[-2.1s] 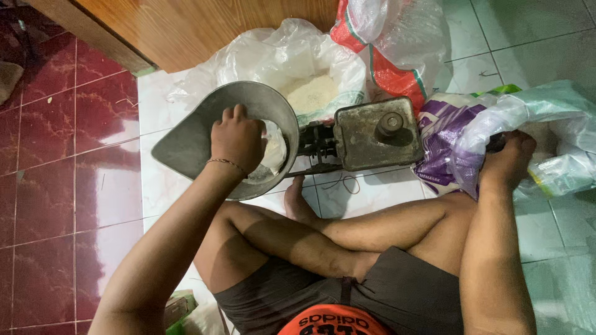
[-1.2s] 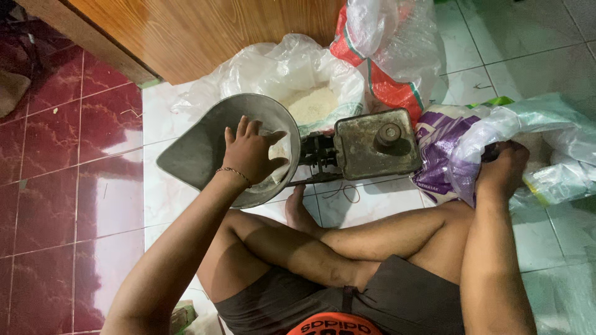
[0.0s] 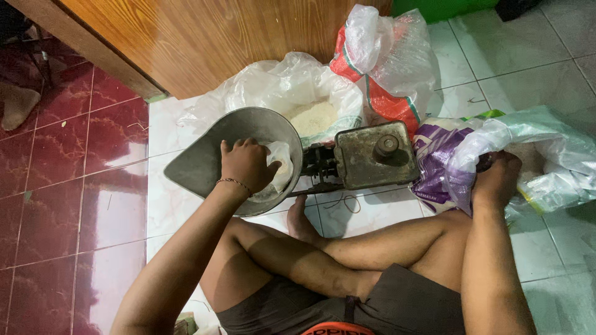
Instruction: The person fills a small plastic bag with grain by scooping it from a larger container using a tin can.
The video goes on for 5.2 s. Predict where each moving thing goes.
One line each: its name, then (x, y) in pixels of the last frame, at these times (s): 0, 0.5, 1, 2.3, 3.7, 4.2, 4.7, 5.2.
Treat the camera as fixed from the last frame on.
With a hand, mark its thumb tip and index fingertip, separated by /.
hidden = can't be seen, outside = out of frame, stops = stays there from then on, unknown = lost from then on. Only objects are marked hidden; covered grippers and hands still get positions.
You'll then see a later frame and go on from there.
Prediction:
worn tin can: (485, 162) (486, 166) (504, 164) (275, 134) (301, 135) (524, 171) (501, 163) (504, 164)
small clear plastic bag: (277, 167) (276, 164) (269, 162) (266, 162) (266, 160) (271, 163) stops
left hand: (280, 163)/(265, 161) (290, 182)/(268, 134) (279, 188)/(254, 132) (274, 184)/(257, 145) (270, 182)/(257, 146) (277, 186)/(260, 148) stops
right hand: (485, 164)/(488, 156) (488, 169)/(484, 164) (494, 160)/(506, 152) (275, 163)/(291, 131) (301, 153)/(328, 127) (547, 193)/(556, 178) (492, 171)/(503, 144) (474, 157)/(484, 136)

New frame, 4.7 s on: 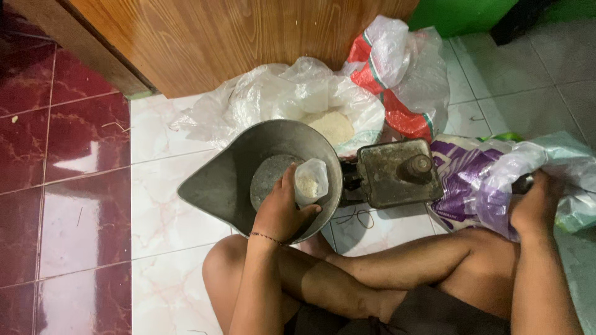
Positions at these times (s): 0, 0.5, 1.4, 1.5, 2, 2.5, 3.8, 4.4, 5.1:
worn tin can: (524, 184) (528, 185) (534, 187) (538, 191) (582, 177) (383, 147) (324, 156) stops
right hand: (514, 191)/(528, 166) (495, 176)/(504, 157) (536, 181)/(550, 175) (552, 186)/(557, 182) outside (388, 163)/(424, 134) (320, 185)/(338, 154) (319, 186)/(335, 154) (318, 188)/(334, 162)

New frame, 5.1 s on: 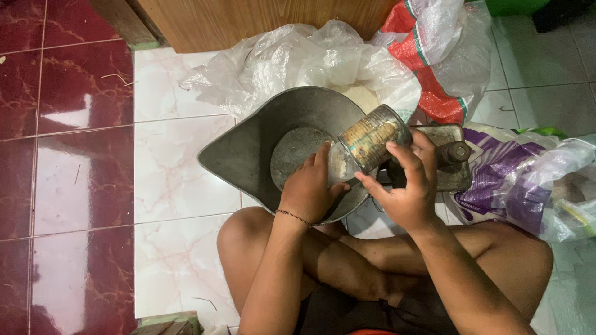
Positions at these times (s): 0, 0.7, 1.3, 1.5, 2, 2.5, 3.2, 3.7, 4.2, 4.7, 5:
worn tin can: (374, 139) (376, 137) (379, 135) (377, 136) (396, 138) (587, 195) hidden hidden (583, 196) outside (464, 140)
right hand: (360, 172)/(389, 145) (362, 170)/(395, 139) (361, 167)/(393, 141) (360, 166)/(392, 140) (388, 169)/(430, 135) outside (533, 176)/(559, 158) (540, 173)/(548, 163) outside outside (478, 160)/(499, 139)

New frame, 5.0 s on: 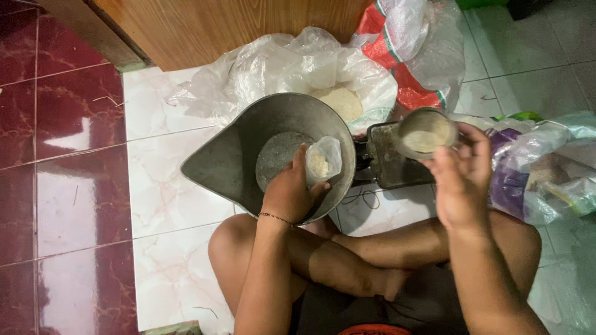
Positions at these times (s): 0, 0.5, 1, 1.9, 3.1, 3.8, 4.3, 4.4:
worn tin can: (426, 133) (348, 134) (341, 139) (337, 142) (527, 174) (518, 172) (547, 170) (547, 174)
right hand: (440, 151)/(459, 129) (341, 169)/(374, 129) (334, 171)/(355, 137) (337, 173)/(343, 151) (531, 183)/(531, 165) (516, 180)/(514, 171) (551, 170)/(558, 162) (558, 176)/(564, 175)

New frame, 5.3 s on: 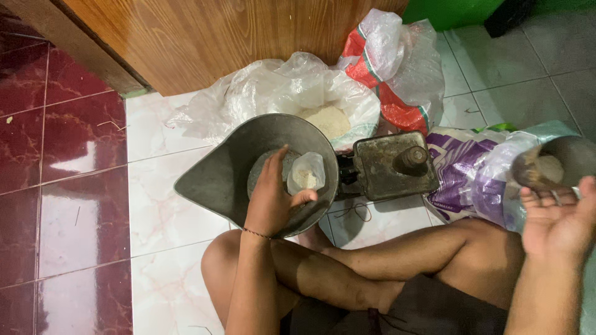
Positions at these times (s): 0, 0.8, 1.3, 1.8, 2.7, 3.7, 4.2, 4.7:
worn tin can: (551, 166) (347, 142) (320, 150) (317, 152) (314, 155) (487, 157) (542, 179) (538, 179)
left hand: (318, 197)/(285, 148) (320, 198)/(283, 141) (315, 196)/(282, 139) (313, 193)/(284, 138) (312, 193)/(286, 141) (315, 192)/(307, 181) (316, 190)/(312, 188) (317, 189)/(313, 189)
right hand: (590, 183)/(572, 180) (348, 163)/(372, 131) (317, 181)/(335, 145) (315, 182)/(326, 151) (314, 183)/(322, 157) (525, 176)/(492, 166) (538, 181)/(568, 175) (509, 175)/(518, 159)

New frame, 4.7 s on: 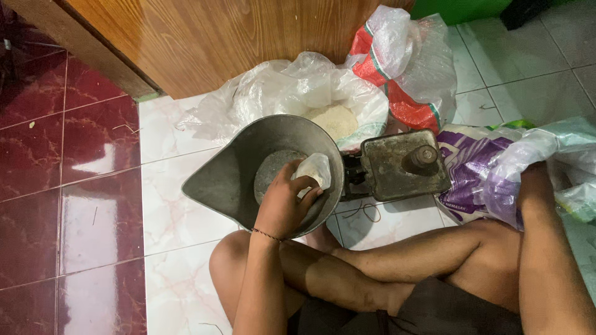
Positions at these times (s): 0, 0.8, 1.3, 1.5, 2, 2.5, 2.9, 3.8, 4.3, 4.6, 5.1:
worn tin can: (555, 178) (548, 179) (579, 177) (490, 142) (331, 149) (324, 152) (322, 152) (321, 155) (323, 151) (324, 156) (330, 156)
small clear plastic bag: (314, 173) (313, 173) (311, 176) (312, 173) (308, 178) (307, 182) stops
left hand: (320, 190)/(317, 190) (320, 192)/(315, 190) (316, 185)/(310, 167) (313, 181)/(305, 159) stops
right hand: (523, 174)/(534, 156) (550, 173)/(570, 169) outside/(591, 180) (503, 164)/(519, 148) (326, 180)/(349, 143) (321, 182)/(333, 153) (322, 181)/(331, 154) (320, 183)/(332, 158) (318, 183)/(338, 154) (320, 184)/(338, 159) (324, 184)/(341, 162)

